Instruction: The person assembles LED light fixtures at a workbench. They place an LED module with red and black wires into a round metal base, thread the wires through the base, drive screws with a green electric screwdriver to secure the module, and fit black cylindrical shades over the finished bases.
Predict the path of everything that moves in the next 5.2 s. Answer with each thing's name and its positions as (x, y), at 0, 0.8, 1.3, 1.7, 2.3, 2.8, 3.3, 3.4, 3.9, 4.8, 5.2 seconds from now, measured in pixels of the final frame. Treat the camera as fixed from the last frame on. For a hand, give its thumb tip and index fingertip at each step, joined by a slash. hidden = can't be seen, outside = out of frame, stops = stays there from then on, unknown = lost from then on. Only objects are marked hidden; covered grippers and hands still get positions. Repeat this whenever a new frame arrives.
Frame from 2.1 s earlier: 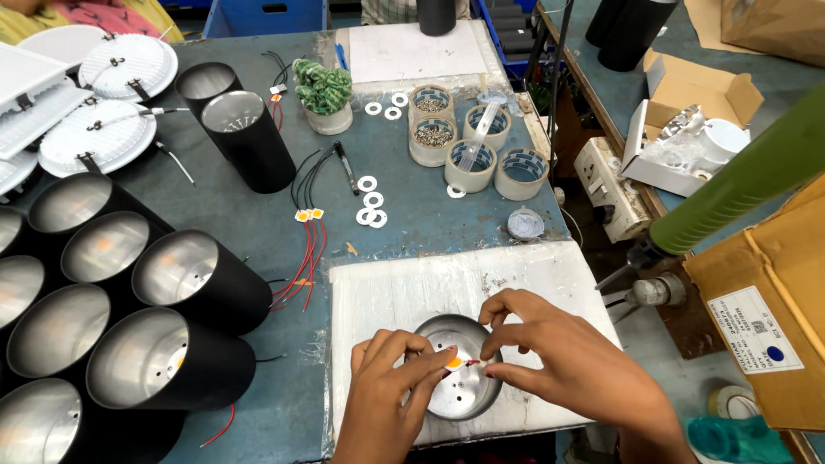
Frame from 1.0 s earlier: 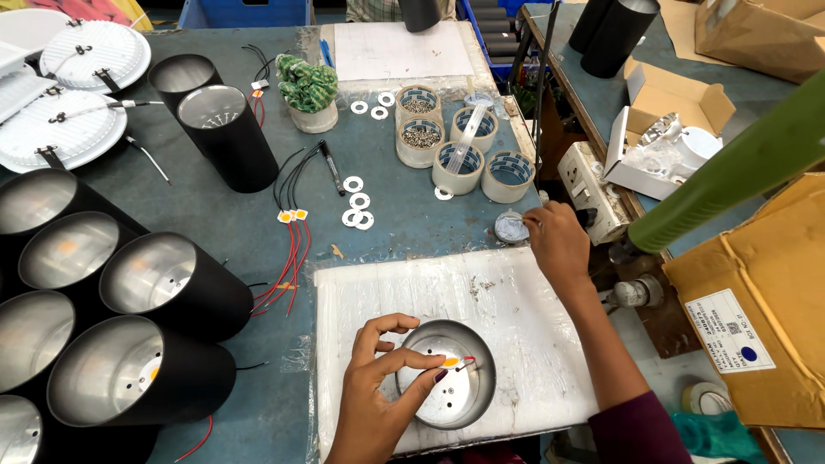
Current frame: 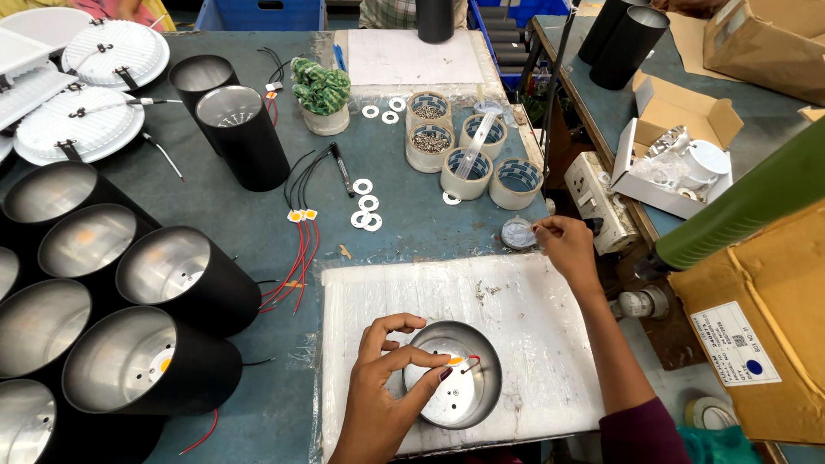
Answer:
LED module with red and black wires: (455, 361) (455, 358) (460, 339) (451, 329) (444, 327) (447, 329) stops
thin flat paste applicator strip: (531, 228) (545, 234) (509, 337) (471, 340) (459, 341) (465, 341) (463, 339) (461, 340) (468, 342) (472, 345) (491, 324)
left hand: (444, 377)/(444, 364) (441, 373)/(445, 358) (445, 357)/(446, 354) (436, 345)/(439, 354) (426, 342)/(431, 354) (425, 340)/(436, 352) (427, 345)/(432, 358) stops
right hand: (540, 228)/(537, 228) (561, 232)/(555, 232) (539, 349)/(533, 334) (499, 361)/(498, 347) (498, 370)/(475, 350) (514, 365)/(489, 344) (502, 360)/(487, 340) (502, 363)/(485, 342) (524, 370)/(493, 346) (515, 361)/(500, 346) (515, 337)/(507, 320)

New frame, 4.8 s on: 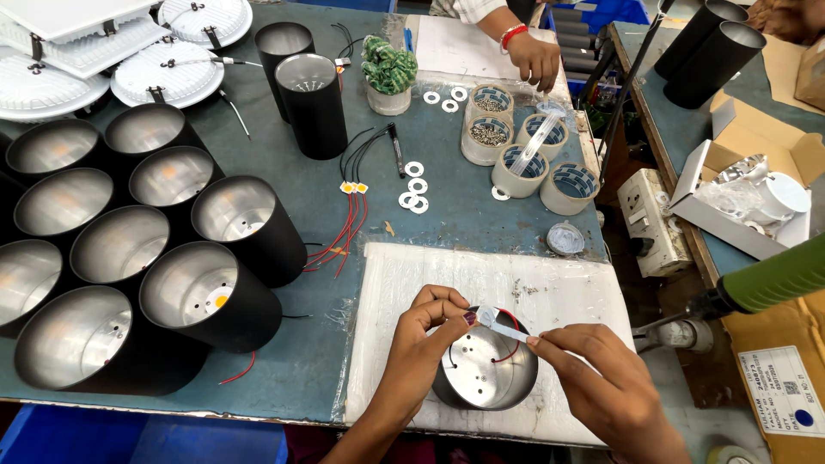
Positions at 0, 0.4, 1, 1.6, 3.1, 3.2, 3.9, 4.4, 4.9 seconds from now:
LED module with red and black wires: (487, 316) (490, 317) (488, 331) (481, 347) (490, 355) (481, 357) (481, 359) stops
thin flat paste applicator strip: (509, 331) (530, 315) (583, 267) hidden hidden hidden hidden hidden hidden
left hand: (465, 325)/(468, 336) (468, 326)/(467, 338) (469, 343)/(473, 335) (466, 359)/(468, 347) (468, 371)/(467, 362) (460, 374)/(458, 361) (448, 370)/(452, 361) (447, 370)/(451, 363) (445, 381)/(453, 367)
right hand: (550, 355)/(540, 336) (553, 332)/(548, 315) (583, 267)/(584, 256) (560, 252)/(557, 245) (507, 366)/(507, 356) (499, 366)/(497, 356) (497, 373)/(492, 362) (506, 371)/(503, 359) (497, 371)/(494, 362)

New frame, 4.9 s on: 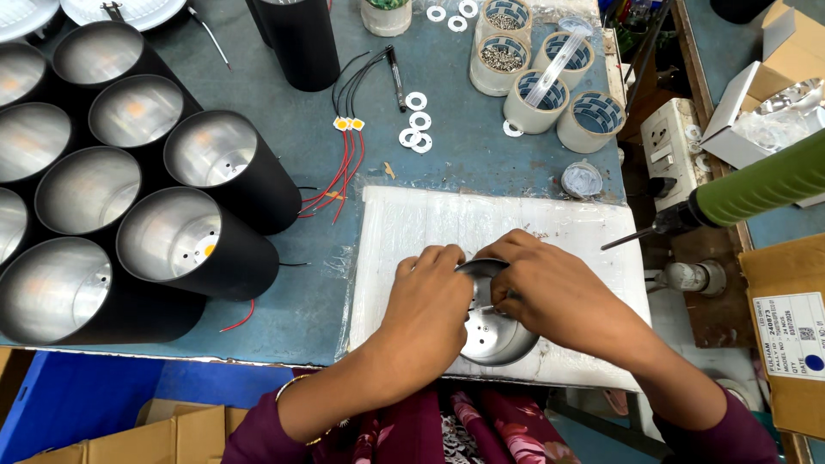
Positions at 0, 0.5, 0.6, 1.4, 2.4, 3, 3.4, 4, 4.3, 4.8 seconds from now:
left hand: (449, 323)/(458, 309) (462, 318)/(466, 301) (473, 320)/(476, 308) (474, 320)/(473, 301) (456, 316)/(465, 300) (469, 328)/(468, 302) (476, 322)/(474, 298) (470, 315)/(472, 300) (471, 318)/(472, 302) (473, 322)/(472, 302)
right hand: (502, 313)/(500, 304) (506, 308)/(507, 305) (506, 310)/(505, 306) (548, 364)/(515, 319) (516, 384)/(499, 316) (520, 396)/(509, 325) (519, 398)/(526, 339) (522, 401)/(508, 326) (519, 398)/(515, 330) (521, 391)/(502, 324)

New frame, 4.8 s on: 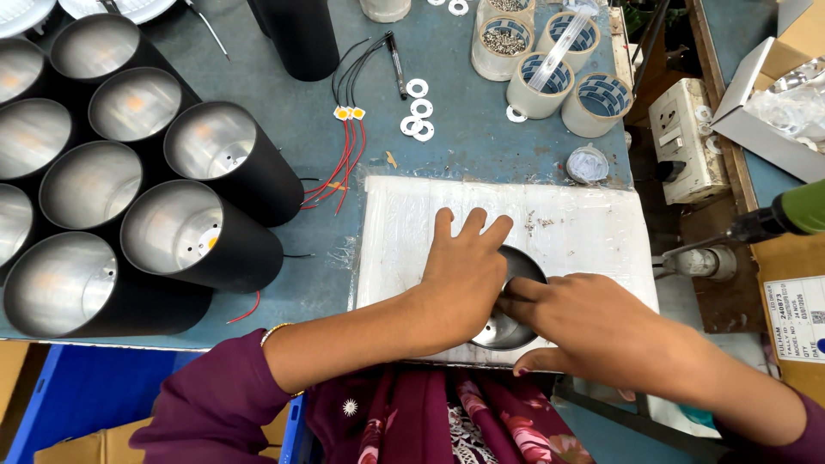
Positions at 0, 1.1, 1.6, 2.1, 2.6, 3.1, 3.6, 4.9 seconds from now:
white plastic retaining ring: (411, 125) (411, 125) (416, 119) (415, 133) (508, 283) hidden hidden hidden
left hand: (478, 306)/(476, 287) (408, 145)/(405, 124) (421, 132)/(424, 105) (420, 144)/(415, 120) (499, 307)/(500, 261) (481, 300)/(485, 270) (478, 293)/(489, 272) (474, 295)/(485, 275)
right hand: (527, 373)/(508, 307) (590, 264)/(577, 241) (576, 260)/(565, 260) (575, 258)/(564, 257) (569, 258)/(559, 256) (568, 261)/(557, 258) stops

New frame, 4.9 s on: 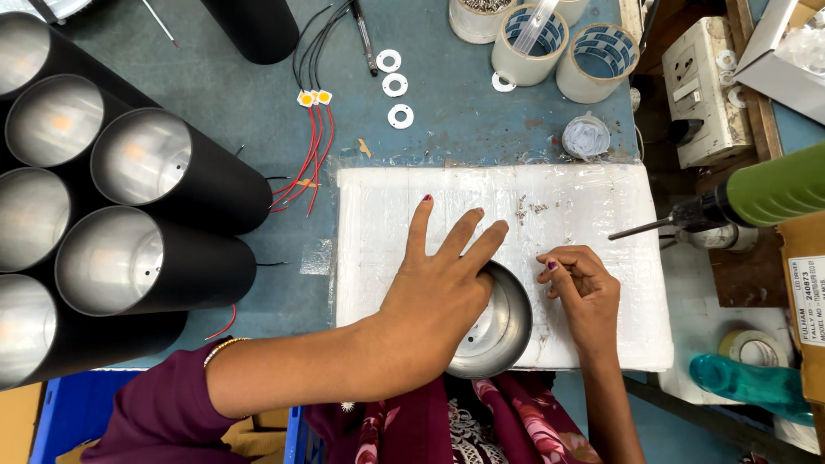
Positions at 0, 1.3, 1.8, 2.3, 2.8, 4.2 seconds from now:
small silver screw: hidden hidden hidden (540, 207) (565, 234) (660, 265)
left hand: (443, 324)/(454, 300) (457, 313)/(465, 296) (452, 315)/(463, 301) (447, 320)/(458, 300) (451, 319)/(461, 303) (450, 327)/(463, 299)
right hand: (551, 263)/(542, 261) (546, 265)/(538, 262) (555, 258)/(548, 253) (544, 217)/(544, 202) (578, 247)/(577, 231) (660, 273)/(661, 266)

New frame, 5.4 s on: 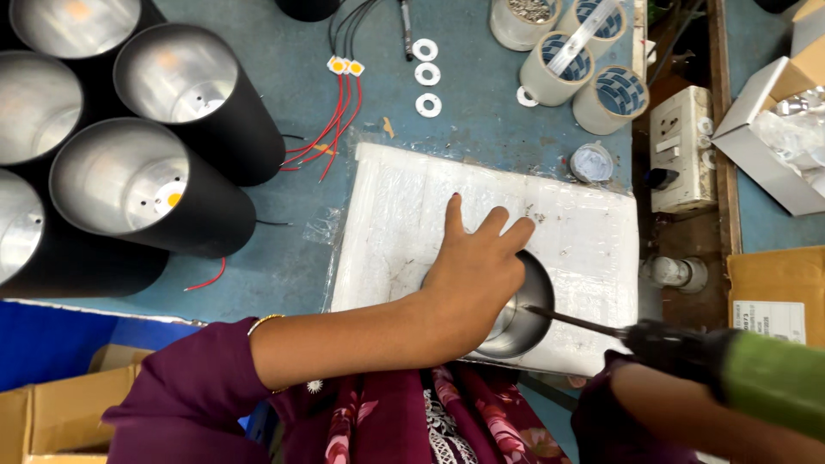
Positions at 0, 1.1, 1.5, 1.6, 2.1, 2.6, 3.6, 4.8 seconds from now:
green electric screwdriver: hidden (600, 347) (584, 349) (662, 342) (824, 284) (823, 252) outside hidden
small silver screw: hidden hidden hidden hidden hidden (539, 215) (574, 205) hidden
left hand: (474, 307)/(489, 287) (488, 307)/(497, 279) (491, 303)/(498, 279) (488, 305)/(496, 278) (544, 197)/(544, 194) (536, 218)/(532, 210) (572, 209)/(578, 183) (567, 209)/(594, 140)

